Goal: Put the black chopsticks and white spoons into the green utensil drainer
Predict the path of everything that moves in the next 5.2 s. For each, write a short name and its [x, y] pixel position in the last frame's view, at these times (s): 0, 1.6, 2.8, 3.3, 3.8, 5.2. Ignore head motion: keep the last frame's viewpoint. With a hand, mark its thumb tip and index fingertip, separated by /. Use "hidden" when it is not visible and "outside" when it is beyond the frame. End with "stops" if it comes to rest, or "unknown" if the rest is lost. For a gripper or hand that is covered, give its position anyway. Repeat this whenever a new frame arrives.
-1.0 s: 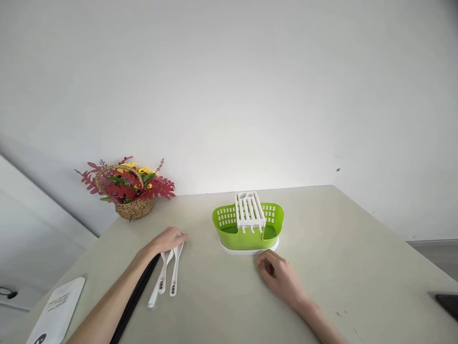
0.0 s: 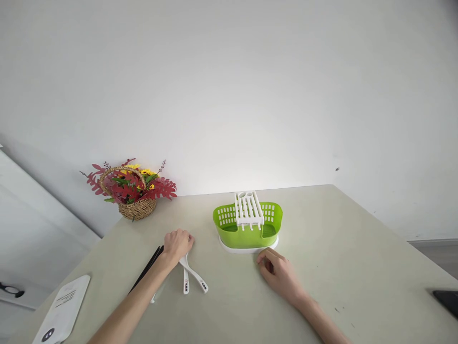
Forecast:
green utensil drainer: [248, 225] [253, 225] [183, 211] stops
left hand: [191, 237]/[187, 241] [287, 232]/[282, 226] [181, 204]/[183, 194] [241, 250]/[246, 238] [271, 255]/[278, 251] [271, 256]/[278, 252]

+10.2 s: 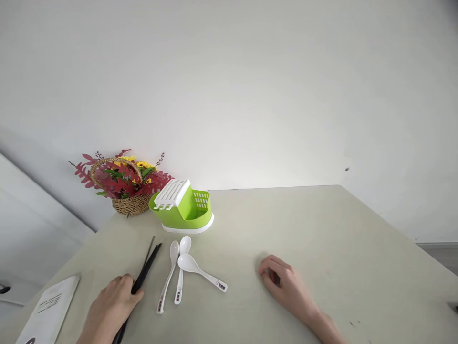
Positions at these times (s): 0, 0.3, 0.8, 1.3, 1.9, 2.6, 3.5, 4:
bundle of black chopsticks: [134, 290] [138, 278] [132, 283] [233, 285] [253, 276] [252, 300] stops
left hand: [137, 288]/[132, 295] [134, 287]/[137, 288] [140, 286]/[138, 285] [223, 298]/[230, 282] [244, 288]/[248, 267] [234, 269]/[234, 263] [193, 282]/[196, 281] [181, 275]/[163, 267]

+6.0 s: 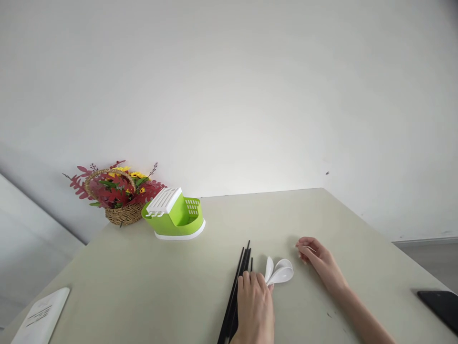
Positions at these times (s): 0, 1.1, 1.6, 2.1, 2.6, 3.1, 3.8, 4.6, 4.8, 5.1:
green utensil drainer: [174, 215] [174, 215] [174, 215] [176, 215] [185, 214] [231, 212] [251, 214] stops
bunch of white spoons: [271, 278] [264, 273] [271, 282] [268, 287] stops
left hand: [266, 285]/[263, 289] [260, 284]/[257, 280] [270, 295]/[262, 287] [188, 206]/[175, 197] [186, 205]/[177, 195] [245, 206]/[231, 192] [254, 222]/[253, 204] [211, 242]/[212, 243] [212, 243]/[213, 245] [213, 244]/[215, 247]
right hand: [298, 245]/[299, 245] [294, 253]/[292, 251] [294, 252]/[293, 251] [295, 253]/[292, 252] [294, 255]/[292, 254] [294, 255]/[292, 255] [294, 255]/[291, 254] [293, 254]/[292, 253] [289, 249]/[290, 234] [279, 238]/[274, 220]

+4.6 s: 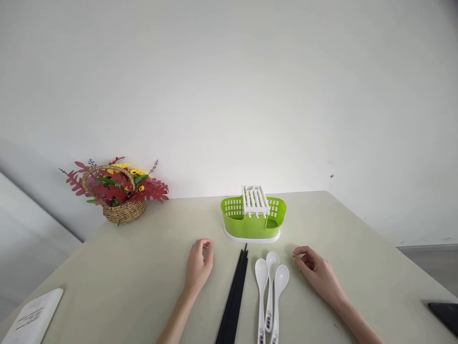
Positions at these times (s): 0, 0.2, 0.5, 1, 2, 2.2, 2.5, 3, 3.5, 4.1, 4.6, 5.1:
pair of black chopsticks: hidden hidden hidden hidden hidden hidden [230, 289] [229, 289] [230, 289] [202, 265] [196, 261] [195, 262]
left hand: [212, 243]/[213, 245] [213, 245]/[214, 247] [213, 246]/[215, 249] [220, 251]/[221, 255] [234, 274]/[228, 275] [235, 274]/[228, 274] [233, 272]/[228, 273] [232, 271]/[229, 273] [234, 271]/[228, 274] [215, 256]/[215, 257] [210, 251]/[208, 255] [208, 253]/[209, 256]
right hand: [297, 259]/[295, 257] [293, 253]/[294, 237] [283, 242]/[277, 222] [283, 241]/[276, 231] [285, 243]/[280, 233] [285, 244]/[283, 229] [290, 243]/[293, 224] [290, 237]/[296, 223] [287, 243]/[281, 233] [285, 242]/[287, 227] [284, 242]/[290, 227] [285, 242]/[291, 228]

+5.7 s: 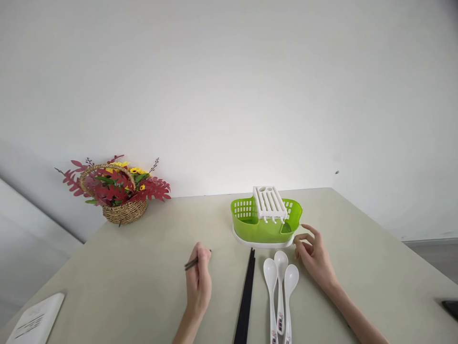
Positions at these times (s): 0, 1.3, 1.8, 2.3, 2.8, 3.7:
pair of black chopsticks: [196, 260] [246, 269] [242, 260] [247, 262] [247, 263] [246, 252]
left hand: [205, 248]/[208, 261] [230, 253]/[234, 269] [230, 252]/[237, 263] [240, 256]/[252, 255] [240, 256]/[253, 255] [230, 250]/[235, 252]
right hand: [298, 238]/[301, 227] [293, 260]/[285, 261] [284, 262]/[269, 259] [285, 256]/[275, 261] [284, 257]/[281, 271] [283, 256]/[282, 269]

